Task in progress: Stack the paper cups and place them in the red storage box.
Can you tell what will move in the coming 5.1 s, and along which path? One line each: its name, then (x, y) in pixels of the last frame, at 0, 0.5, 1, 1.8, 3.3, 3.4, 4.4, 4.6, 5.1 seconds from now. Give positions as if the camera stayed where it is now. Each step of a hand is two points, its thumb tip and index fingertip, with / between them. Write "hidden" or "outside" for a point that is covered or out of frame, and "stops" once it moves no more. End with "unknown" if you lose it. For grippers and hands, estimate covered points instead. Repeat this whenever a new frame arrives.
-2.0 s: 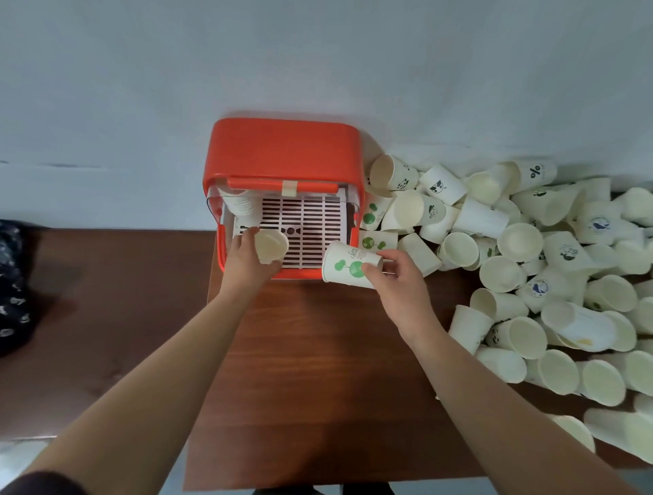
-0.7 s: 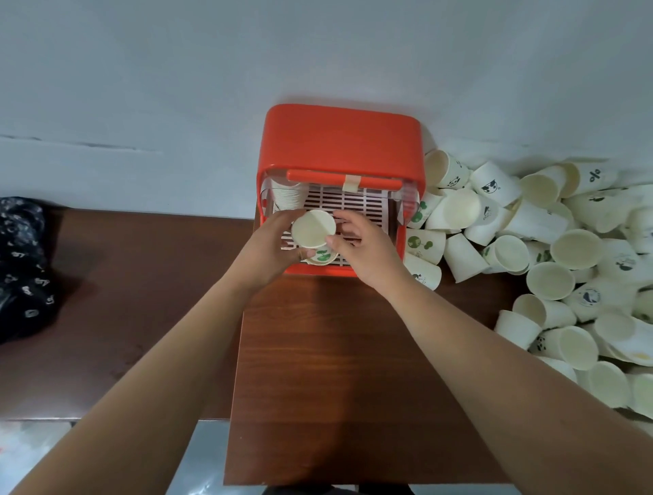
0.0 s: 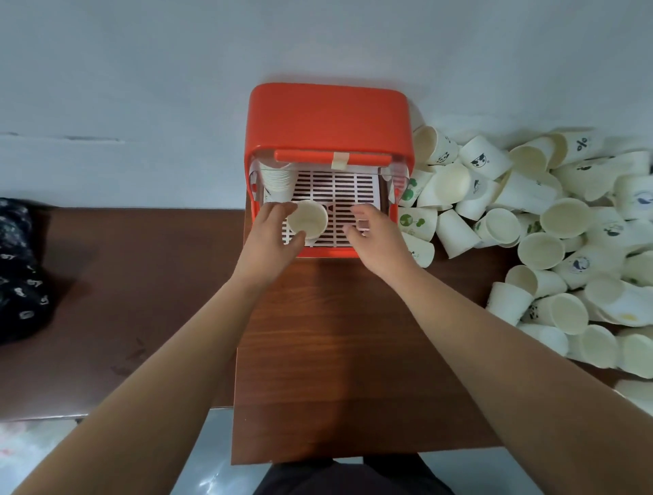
white paper cup with dark round logo: (418, 250) (417, 253) (408, 270) (276, 223) hidden hidden hidden hidden hidden
plain white paper cup: (457, 234) (457, 233) (446, 250) (384, 220) (314, 220) (313, 220) (306, 220) stops
white paper cup with green globes: (417, 223) (417, 223) (417, 223) (417, 223) (417, 223) (417, 223) (430, 235) (439, 247) (399, 233)
white paper cup with panda print: (463, 184) (463, 184) (463, 184) (463, 184) (463, 184) (463, 184) (454, 186) (454, 189) (465, 199)
left hand: (302, 234)/(295, 205) (424, 270)/(430, 245) (418, 287)/(413, 251) (307, 231)/(267, 200) (299, 224)/(295, 203) (297, 223)/(287, 206) (417, 246)/(425, 215) (433, 266)/(430, 230) (411, 252)/(388, 207)
right hand: (347, 226)/(351, 205) (471, 245)/(474, 226) (452, 277)/(462, 246) (393, 239)/(411, 194) (314, 238)/(323, 199) (324, 234)/(336, 201) (462, 206)/(471, 165) (463, 211)/(470, 174) (460, 221)/(476, 162)

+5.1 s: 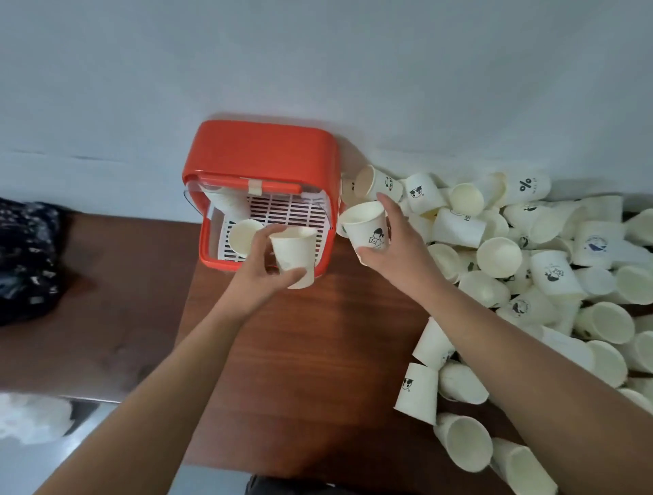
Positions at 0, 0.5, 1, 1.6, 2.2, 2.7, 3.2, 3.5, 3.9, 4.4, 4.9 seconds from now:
white paper cup with green globes: (295, 255) (213, 222) (236, 226) (241, 241) hidden hidden hidden hidden hidden hidden hidden
white paper cup with panda print: (366, 229) (298, 237) (286, 239) (253, 224) (241, 235) (241, 240) (244, 240) (244, 240) (244, 240) (244, 240) hidden
white paper cup with black drawings: (379, 185) (379, 185) (379, 185) (379, 185) (379, 185) (379, 185) (379, 185) (384, 187) (382, 190) (390, 231) (243, 250)
white paper cup with cow print: (422, 193) (422, 193) (422, 193) (422, 193) (422, 193) (422, 193) (422, 193) (422, 193) (421, 191) (429, 196) (336, 245)
left hand: (304, 273)/(288, 231) (220, 229)/(205, 208) (243, 246)/(225, 200) (235, 255)/(233, 225) (221, 231)/(224, 213) (223, 235)/(229, 223) (349, 275)/(355, 264) (368, 217)/(375, 190) (377, 206)/(374, 173) (394, 250)/(379, 218) (245, 267)/(226, 229)
right hand: (360, 249)/(378, 195) (290, 253)/(315, 199) (278, 254)/(302, 206) (245, 249)/(268, 207) (229, 253)/(253, 214) (235, 261)/(263, 222) (404, 242)/(418, 221) (426, 223)/(442, 198) (415, 208)/(436, 187) (422, 216)/(441, 191) (334, 262)/(345, 223)

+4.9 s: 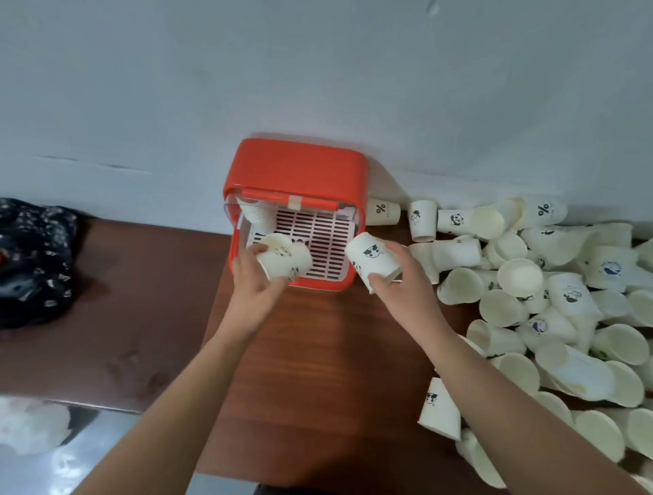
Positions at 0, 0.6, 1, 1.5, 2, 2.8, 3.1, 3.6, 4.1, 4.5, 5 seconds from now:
stack of white paper cups: (276, 245) (276, 245) (276, 245) (282, 257) stops
white paper cup with black drawings: (285, 261) (274, 249) (271, 253) hidden hidden hidden hidden hidden hidden hidden hidden
white paper cup with cow print: (372, 260) (320, 254) (285, 243) (278, 250) (280, 250) (280, 250) (280, 250) hidden hidden hidden hidden
white paper cup with green circles: (367, 242) (367, 242) (367, 242) (367, 242) (367, 242) (390, 261) (389, 265) (267, 239) (275, 250) (266, 245) hidden
white paper cup with green leaves: (460, 287) (460, 287) (460, 287) (460, 287) (460, 287) (459, 286) (449, 267) (372, 251) (319, 240) (283, 232) (279, 251)
left hand: (289, 278)/(270, 241) (284, 269)/(281, 230) (264, 261)/(266, 237) (265, 249)/(269, 240) (343, 283)/(350, 275) (387, 273)/(384, 268) (379, 277)/(369, 271) (281, 253)/(249, 219) (289, 273)/(279, 232) (248, 247)/(255, 232) (265, 246)/(272, 240)
right hand: (371, 276)/(381, 239) (321, 256)/(345, 234) (278, 250)/(304, 220) (275, 267)/(291, 229) (411, 277)/(422, 255) (458, 302)/(476, 272) (446, 280)/(466, 248) (368, 265)/(384, 234) (314, 250)/(339, 215) (273, 245)/(291, 207) (271, 269)/(288, 224)

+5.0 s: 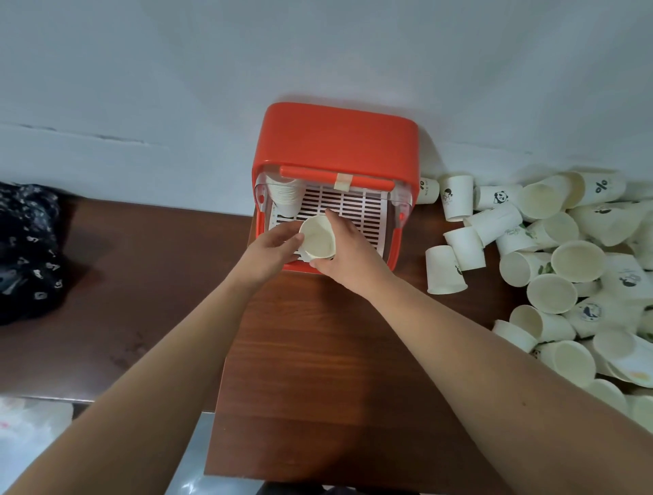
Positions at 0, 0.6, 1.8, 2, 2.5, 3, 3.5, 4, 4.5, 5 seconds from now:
white paper cup with small black print: (445, 270) (445, 270) (448, 275) (430, 285) (392, 290) (307, 212) (311, 224) (315, 233) hidden hidden
white paper cup with small lettering: (465, 248) (465, 248) (465, 248) (465, 246) (429, 263) (399, 260) (379, 249) (353, 235) (308, 214) (316, 229)
left hand: (303, 233)/(307, 226) (301, 259)/(298, 249) (471, 288)/(435, 260) (451, 289)/(419, 259) (400, 294)/(380, 269) (323, 226)/(281, 194) (321, 243)/(300, 206) (320, 245)/(298, 206) (300, 220)/(294, 192) (313, 242)/(303, 206)
right hand: (312, 260)/(328, 207) (393, 294)/(401, 254) (485, 260)/(474, 265) (471, 260)/(491, 252) (439, 286)/(452, 276) (405, 283)/(417, 268) (379, 268)/(393, 260) (356, 261)/(371, 235) (324, 226)/(335, 201) (330, 239)/(336, 212)

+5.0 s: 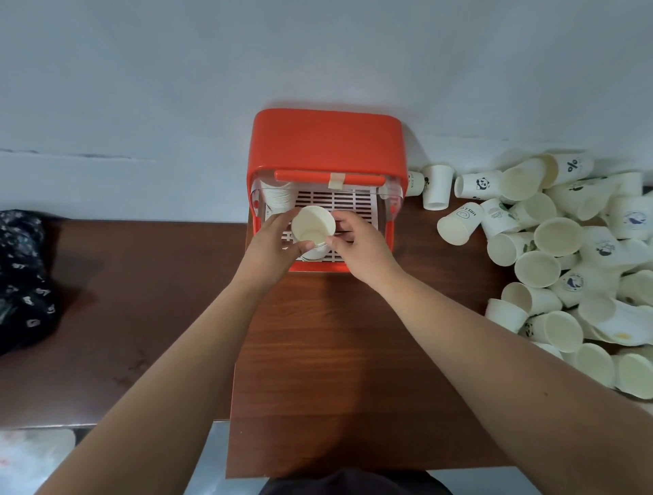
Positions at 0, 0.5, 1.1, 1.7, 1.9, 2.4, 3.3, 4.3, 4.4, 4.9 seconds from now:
white paper cup with cow print: (491, 374) (491, 374) (491, 374) (488, 373) (482, 373) (407, 352) (312, 234) hidden hidden hidden
white paper cup with green print: hidden hidden hidden (579, 411) (565, 411) (544, 386) (398, 271) (308, 235) (308, 232) (312, 226)
left hand: (312, 241)/(299, 207) (317, 274)/(311, 260) (491, 374)/(477, 365) (497, 374)/(463, 356) (486, 371)/(462, 365) (407, 353)/(393, 340) (325, 247)/(303, 198) (300, 250)/(294, 224) stops
right hand: (328, 236)/(331, 211) (453, 284)/(458, 265) (545, 407)/(538, 387) (555, 424)/(549, 401) (556, 422)/(548, 412) (527, 374)/(526, 366) (400, 265)/(410, 254) (310, 245)/(314, 204) (311, 243)/(316, 202) (316, 257)/(321, 217)

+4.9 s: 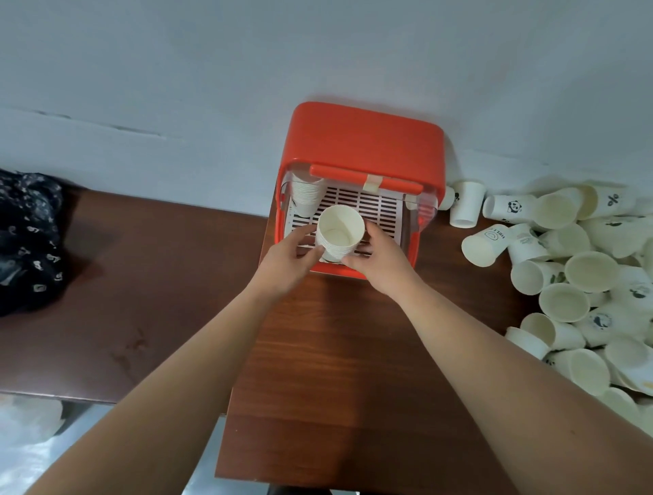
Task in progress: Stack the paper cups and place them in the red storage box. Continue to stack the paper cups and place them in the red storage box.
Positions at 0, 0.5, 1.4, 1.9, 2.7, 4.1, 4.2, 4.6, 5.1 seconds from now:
stack of white paper cups: (339, 235) (353, 211) (349, 199) stops
white paper cup with green print: (341, 227) (357, 203) hidden hidden hidden hidden hidden hidden hidden
white paper cup with dark logo: (527, 343) (527, 343) (527, 343) (527, 343) (505, 340) (546, 373) (529, 373) (499, 371) (511, 390)
white paper cup with black text: (626, 488) (626, 488) (626, 488) (626, 488) (626, 488) (613, 475) (604, 469) (577, 450) (564, 383)
left hand: (326, 246)/(318, 224) (341, 230)/(335, 210) (344, 243)/(348, 236) (495, 338)/(493, 336) (535, 360)/(492, 320) (557, 384)/(559, 335) (536, 388)/(546, 340) (497, 393)/(518, 355) (509, 380)/(500, 345)
right hand: (340, 260)/(349, 220) (349, 234)/(365, 205) (395, 245)/(400, 228) (559, 371)/(561, 352) (572, 396)/(576, 381) (634, 468)/outside (609, 477)/outside (590, 472)/(631, 457) (595, 414)/(626, 386)

